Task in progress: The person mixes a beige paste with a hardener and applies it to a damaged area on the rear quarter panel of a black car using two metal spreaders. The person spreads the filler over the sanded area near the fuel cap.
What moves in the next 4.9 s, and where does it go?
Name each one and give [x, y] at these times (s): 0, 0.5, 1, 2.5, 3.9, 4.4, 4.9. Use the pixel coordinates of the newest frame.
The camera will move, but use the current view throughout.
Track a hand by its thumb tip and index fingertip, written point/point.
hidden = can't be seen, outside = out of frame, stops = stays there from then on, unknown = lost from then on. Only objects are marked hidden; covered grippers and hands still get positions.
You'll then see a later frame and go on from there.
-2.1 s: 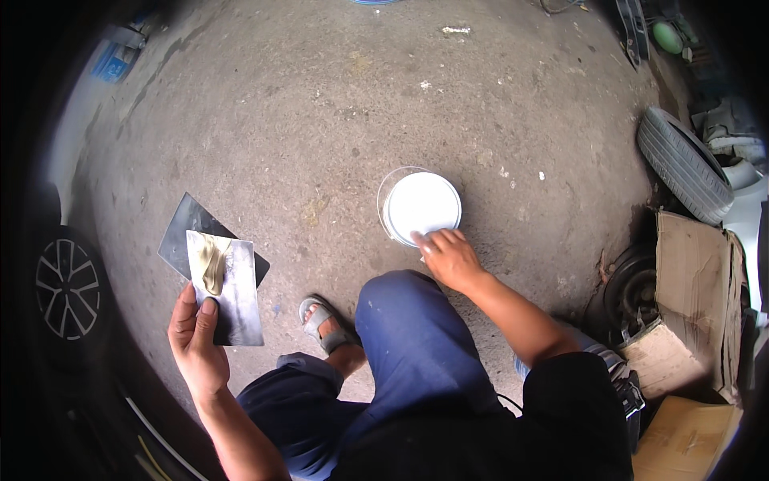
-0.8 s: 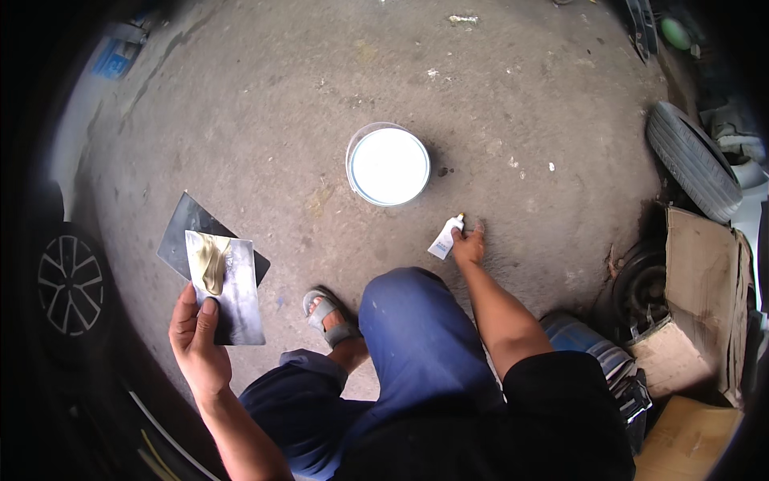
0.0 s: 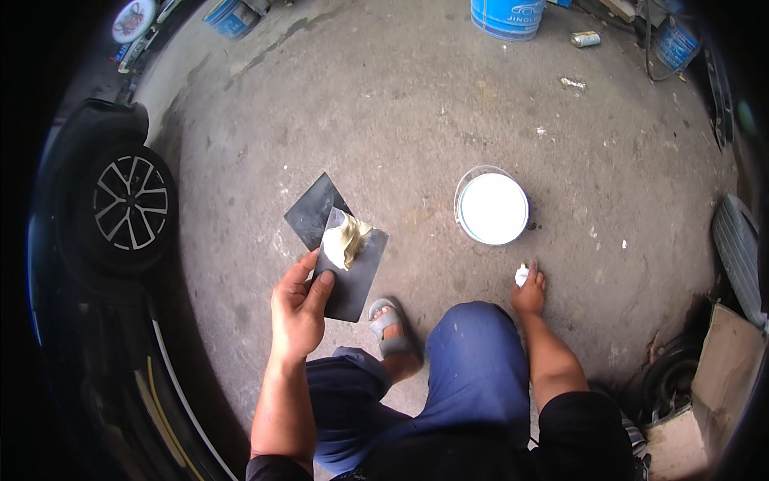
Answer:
white hardener tube: [521, 277] [539, 244] [543, 247] [452, 267] [463, 269] [487, 264] [534, 210]
rectangular metal spreader: [350, 266] [358, 250] [375, 232] [409, 237] [413, 251] [414, 249] [405, 242]
rectangular metal spreader: [316, 210] [324, 193] [342, 174] [382, 174] [397, 183] [398, 180] [378, 176]
left hand: [327, 276]/[325, 250] [337, 258]/[335, 234] [356, 235]/[357, 212] [389, 238]/[387, 215] [394, 252]/[396, 224] [392, 250]/[397, 225] [380, 245]/[389, 221]
right hand: [517, 286]/[535, 261] [546, 241]/[573, 214] [550, 229]/[571, 183] [461, 244]/[465, 192] [470, 227]/[475, 188] [493, 217]/[498, 179] [542, 187]/[550, 160]

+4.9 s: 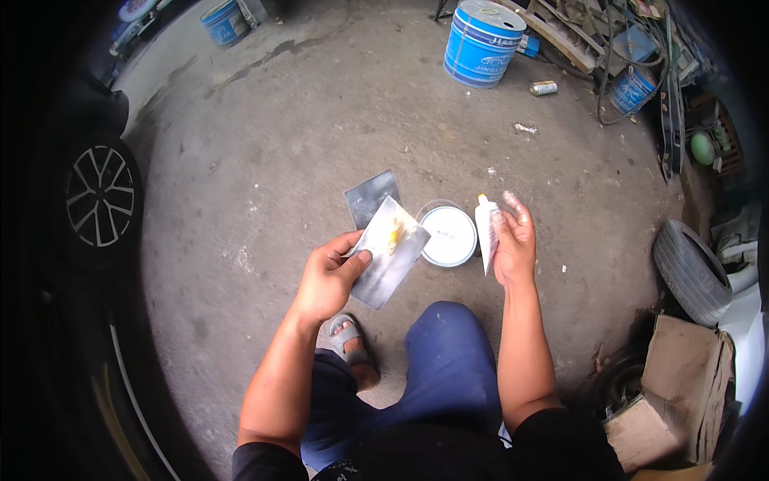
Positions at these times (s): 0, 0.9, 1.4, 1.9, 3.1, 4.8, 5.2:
white hardener tube: [487, 232] [449, 239] [449, 239] hidden hidden hidden hidden
rectangular metal spreader: [387, 253] [301, 253] hidden hidden hidden hidden hidden
rectangular metal spreader: [370, 198] [284, 195] hidden hidden hidden hidden hidden
left hand: [367, 253]/[374, 236] [282, 259]/[287, 237] unknown
right hand: [494, 216]/[501, 195] [452, 275]/[444, 254] unknown

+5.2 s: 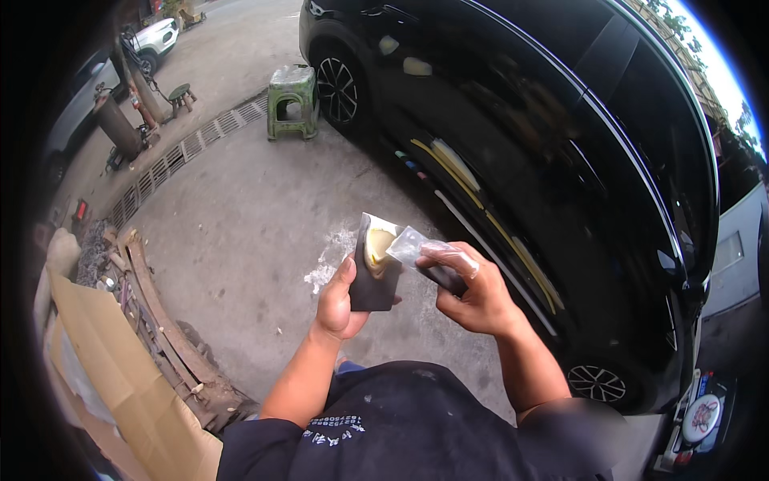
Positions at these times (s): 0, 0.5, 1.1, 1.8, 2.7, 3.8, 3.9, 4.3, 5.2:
rectangular metal spreader: [377, 263] [376, 274] [345, 230] [293, 183] [234, 118] [209, 72] [206, 69] [193, 70] [187, 47]
rectangular metal spreader: [424, 259] [447, 256] [391, 234] [313, 157] [271, 94] [224, 54] [224, 46] [200, 57] [203, 55]
left hand: [349, 262]/[382, 246] [336, 261]/[384, 249] [331, 257]/[349, 236] [272, 183]/[295, 169] [209, 121]/[237, 110] [193, 74]/[211, 69] [193, 71]/[206, 69] [187, 72]/[191, 70] [179, 49]/[188, 48]
right hand: [446, 291]/[422, 253] [473, 269]/[467, 230] [410, 229]/[416, 177] [332, 176]/[315, 150] [287, 99]/[274, 83] [233, 55]/[220, 51] [230, 50]/[222, 45] [210, 57]/[201, 51] [207, 50]/[207, 47]

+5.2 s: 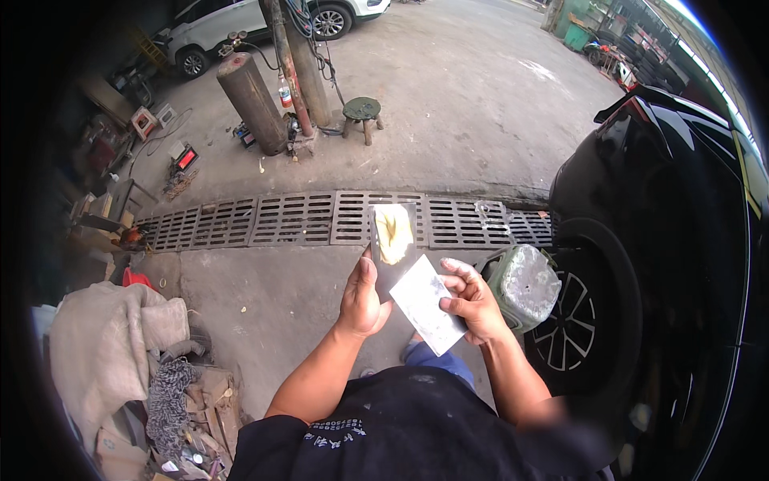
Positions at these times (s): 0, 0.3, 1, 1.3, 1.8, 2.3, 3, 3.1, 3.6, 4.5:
rectangular metal spreader: [392, 247] [431, 208] [418, 118] [413, 93] [446, 73] [462, 49] [453, 24] [458, 21] [484, 25] hidden
rectangular metal spreader: [429, 304] [477, 210] [460, 101] [438, 79] [470, 65] [477, 63] [471, 26] [480, 26] [494, 39] [538, 35]
left hand: [360, 257]/[393, 231] [427, 220]/[436, 206] [400, 112]/[424, 116] [402, 92]/[413, 90] [428, 60]/[453, 73] [462, 48]/[468, 51] [445, 19]/[460, 26] [448, 15]/[461, 21] [478, 24]/[483, 23] [524, 31]/[528, 37]
right hand: [444, 302]/[446, 261] [494, 203]/[491, 165] [461, 121]/[456, 96] [441, 94]/[437, 74] [482, 77]/[469, 60] [485, 59]/[485, 56] [477, 32]/[472, 22] [483, 31]/[486, 24] [498, 38]/[502, 37] [543, 34]/[549, 36]

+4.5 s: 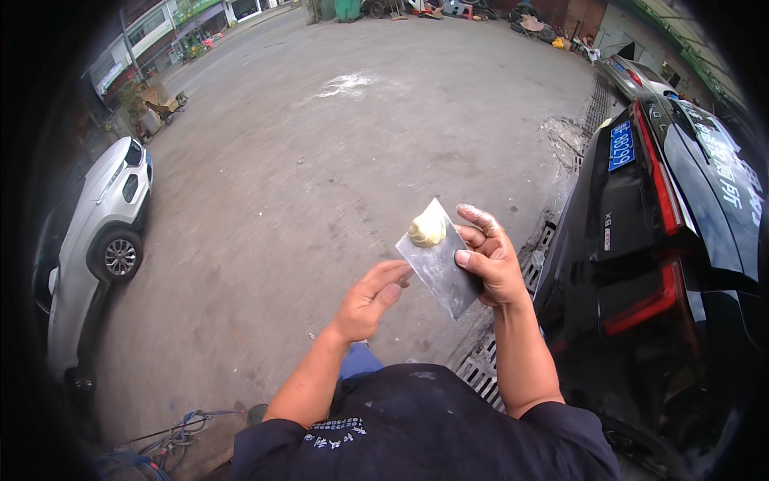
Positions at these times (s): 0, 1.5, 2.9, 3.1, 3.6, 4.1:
rectangular metal spreader: hidden [398, 117] [402, 64] [399, 62] [387, 62] [399, 50]
rectangular metal spreader: [440, 260] [419, 93] [425, 53] [408, 59] [400, 47] [416, 72]
left hand: [389, 283]/[404, 265] [381, 106]/[408, 111] [390, 58]/[410, 62] [387, 57]/[402, 61] [378, 56]/[397, 59] [386, 46]/[404, 50]
right hand: [460, 256]/[461, 211] [432, 107]/[415, 88] [432, 60]/[426, 48] [414, 66]/[410, 54] [412, 54]/[400, 41] [423, 67]/[430, 64]

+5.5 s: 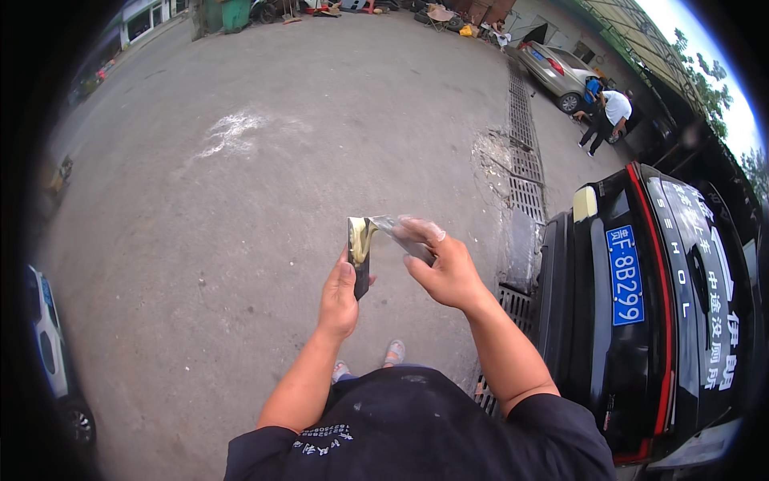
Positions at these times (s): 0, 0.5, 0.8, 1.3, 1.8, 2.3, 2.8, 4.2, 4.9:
rectangular metal spreader: [359, 256] [368, 298] [365, 258] [405, 259] [452, 187] [438, 147] [452, 106] [491, 81] [522, 87]
rectangular metal spreader: [402, 238] [415, 261] [417, 301] [468, 229] [479, 179] [476, 139] [478, 138] [500, 84] [537, 95]
left hand: [346, 262]/[358, 241] [331, 278]/[378, 271] [334, 258]/[371, 238] [384, 242]/[413, 241] [439, 179]/[451, 175] [423, 134]/[444, 140] [439, 94]/[456, 104] [486, 75]/[493, 82] [515, 77]/[525, 88]
right hand: [408, 271]/[399, 236] [435, 283]/[415, 255] [433, 301]/[431, 262] [480, 250]/[483, 212] [485, 204]/[482, 174] [484, 157]/[476, 130] [486, 138]/[490, 128] [504, 92]/[505, 82] [538, 101]/[540, 91]

